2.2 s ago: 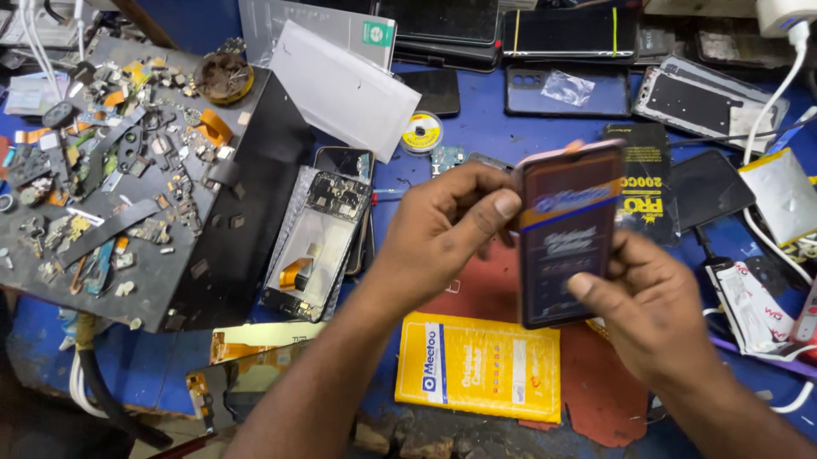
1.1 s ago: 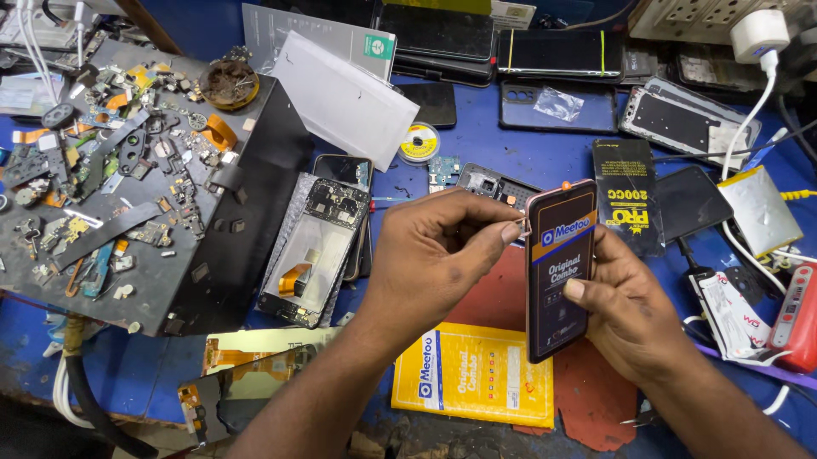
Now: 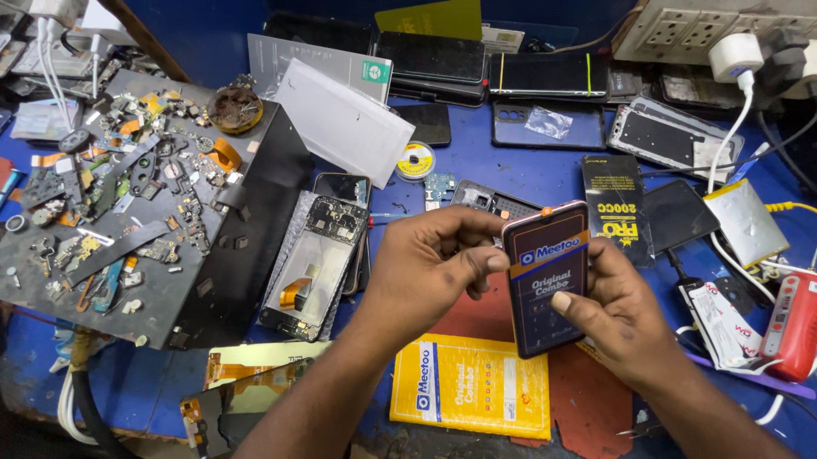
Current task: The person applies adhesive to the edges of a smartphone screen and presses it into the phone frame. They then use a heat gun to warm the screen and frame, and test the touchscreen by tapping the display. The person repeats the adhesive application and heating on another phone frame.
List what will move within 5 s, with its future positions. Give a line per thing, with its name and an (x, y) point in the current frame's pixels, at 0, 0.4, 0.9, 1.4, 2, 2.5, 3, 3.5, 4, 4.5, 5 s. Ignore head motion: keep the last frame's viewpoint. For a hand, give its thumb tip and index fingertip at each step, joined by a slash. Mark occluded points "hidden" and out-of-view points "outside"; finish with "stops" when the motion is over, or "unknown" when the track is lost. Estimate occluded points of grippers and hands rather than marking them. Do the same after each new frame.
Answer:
pink-framed smartphone with Meetoo screen film: (549, 279) (540, 300) (535, 289) (525, 291) (511, 277) (527, 281) (519, 293) (517, 295) stops
left hand: (505, 255)/(510, 230) (507, 280)/(534, 225) (527, 261)/(537, 221) (523, 258)/(527, 238) (513, 262)/(513, 228) (500, 258)/(503, 234) (513, 261)/(516, 238) (510, 241)/(517, 218) (509, 242)/(515, 226) stops
right hand: (561, 299)/(557, 248) (553, 315)/(540, 258) (548, 309)/(541, 263) (538, 317)/(535, 278) (538, 320)/(533, 288) (548, 313)/(554, 283) (542, 333)/(545, 261) (544, 331)/(549, 249) (540, 337)/(538, 257) stops

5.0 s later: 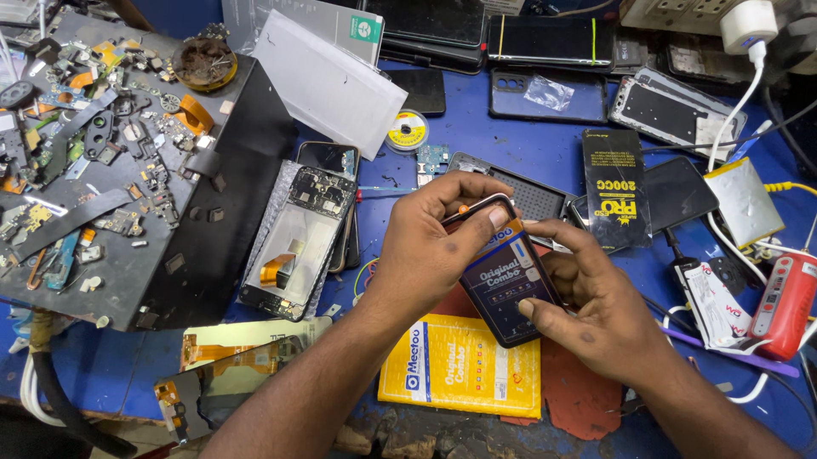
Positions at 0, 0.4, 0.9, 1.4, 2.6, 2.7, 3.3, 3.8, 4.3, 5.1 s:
pink-framed smartphone with Meetoo screen film: (503, 272) (504, 266) (504, 266) (503, 266) (503, 272) (503, 268) (507, 262) (506, 264) (515, 250) (517, 270)
left hand: (500, 212)/(505, 195) (499, 208)/(504, 190) (495, 207)/(503, 189) (494, 208)/(502, 188) (497, 214)/(505, 194) (496, 209)/(502, 189) (491, 203)/(496, 182) (494, 204)/(499, 184) (445, 186)/(513, 179) (469, 218)/(547, 227)
right hand: (526, 311)/(527, 226) (527, 307)/(538, 223) (525, 306)/(534, 234) (527, 304)/(534, 233) (523, 314)/(525, 225) (527, 309)/(538, 222) (533, 301)/(546, 236) (532, 301)/(539, 242) (541, 290)/(578, 201) (527, 296)/(550, 230)

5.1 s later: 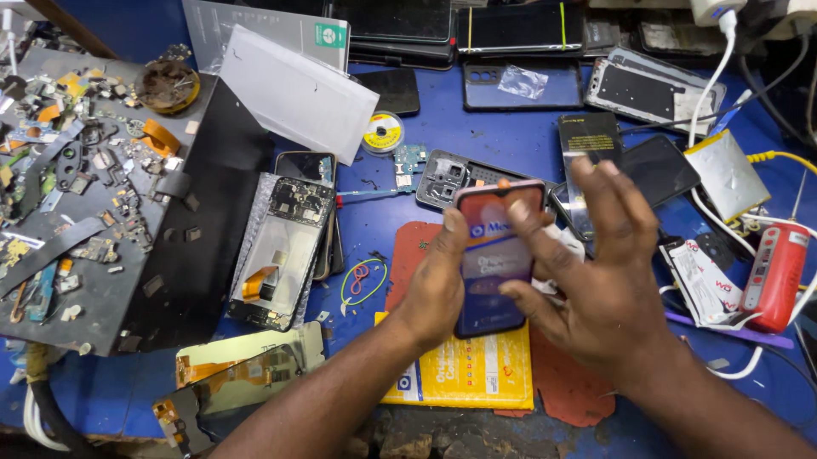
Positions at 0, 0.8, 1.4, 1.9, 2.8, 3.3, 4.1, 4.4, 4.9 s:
pink-framed smartphone with Meetoo screen film: (497, 259) (451, 220) (457, 225) (472, 241) (460, 232) (458, 231) (462, 234) stops
left hand: (443, 211)/(525, 213) (374, 168)/(492, 172) (384, 169)/(501, 171) (411, 186)/(516, 194) (392, 174)/(503, 182) stops
right hand: (507, 284)/(520, 216) (520, 282)/(508, 261) (540, 290)/(510, 274) (541, 276)/(523, 253) (516, 283)/(531, 269) (535, 298)/(552, 301) (545, 298)/(554, 306) (543, 301)/(566, 321) (516, 310)/(548, 311)

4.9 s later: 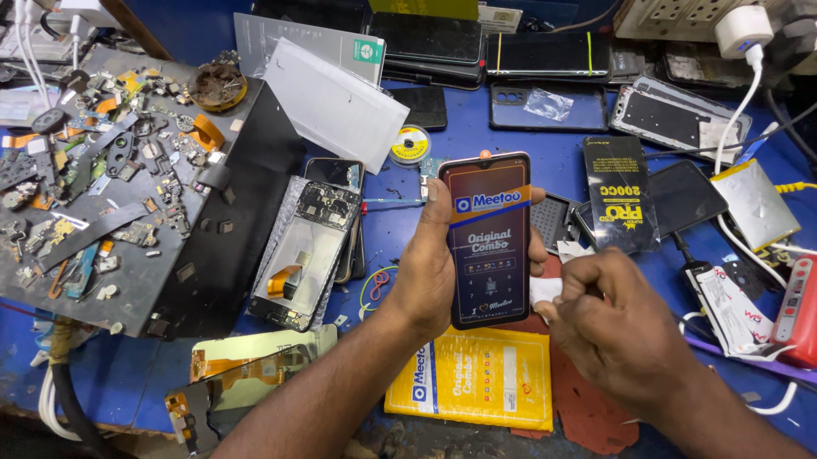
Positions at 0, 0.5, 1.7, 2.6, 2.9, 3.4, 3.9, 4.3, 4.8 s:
left hand: (425, 178)/(535, 193) (420, 176)/(529, 189) (424, 177)/(532, 190) (407, 178)/(518, 181) (407, 178)/(521, 182) (423, 184)/(534, 191) (411, 186)/(525, 191) (407, 185)/(518, 186) (414, 184)/(525, 192)
right hand: (538, 322)/(573, 324) (544, 320)/(581, 324) (542, 321)/(592, 340) (512, 360)/(479, 318) (545, 313)/(534, 291) (509, 335)/(503, 281) (524, 316)/(515, 271) (529, 320)/(507, 284) (513, 338)/(486, 298)

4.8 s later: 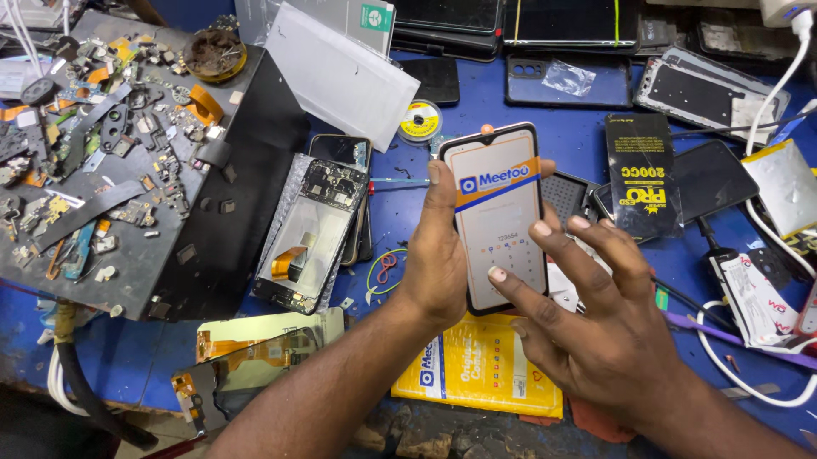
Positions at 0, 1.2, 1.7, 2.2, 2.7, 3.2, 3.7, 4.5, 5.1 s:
pink-framed smartphone with Meetoo screen film: (498, 218) (486, 209) (478, 203) (483, 205) (520, 239) (517, 236) (491, 214) (530, 257) (483, 226)
left hand: (425, 160)/(544, 170) (408, 154)/(533, 157) (397, 150)/(522, 151) (403, 151)/(526, 149) (463, 173)/(554, 186) (464, 166)/(569, 188) (419, 156)/(537, 165) (495, 205)/(570, 219) (405, 179)/(531, 173)
right hand: (525, 323)/(499, 282) (563, 310)/(530, 284) (550, 317)/(523, 288) (550, 328)/(521, 296) (538, 310)/(521, 271) (585, 273)/(586, 223) (530, 336)/(500, 311) (555, 282)/(579, 216) (512, 303)/(506, 258)

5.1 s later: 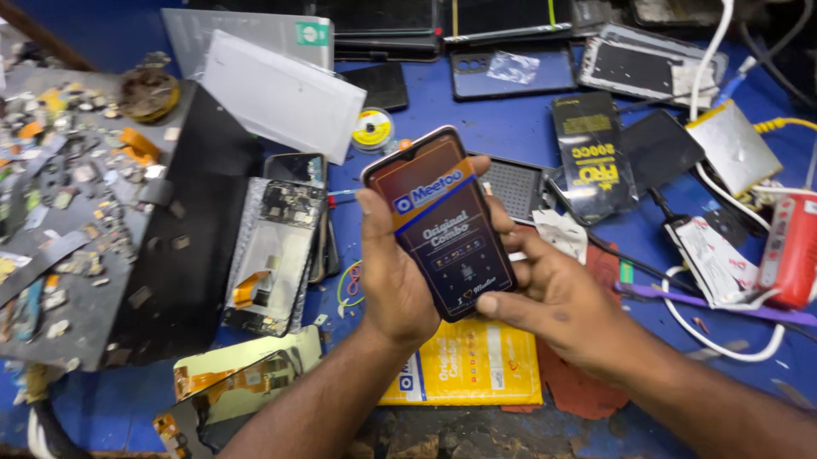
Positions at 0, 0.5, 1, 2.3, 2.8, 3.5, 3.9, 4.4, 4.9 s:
pink-framed smartphone with Meetoo screen film: (442, 226) (497, 203) (513, 269) (501, 216) (507, 230) (501, 233) (520, 252) (516, 210) (507, 215)
left hand: (350, 192)/(481, 167) (448, 203)/(421, 165) (493, 252)/(501, 226) (445, 225)/(469, 201) (444, 232)/(471, 221) (448, 243)/(468, 235) (487, 258)/(494, 251) (477, 205)/(471, 170) (476, 209)/(472, 176)
right hand: (483, 298)/(473, 253) (563, 235)/(569, 211) (530, 306)/(531, 274) (562, 293)/(583, 278) (585, 254)/(581, 229) (557, 258)/(557, 232) (535, 275)/(534, 241) (588, 227)/(581, 204) (568, 242)/(560, 214)

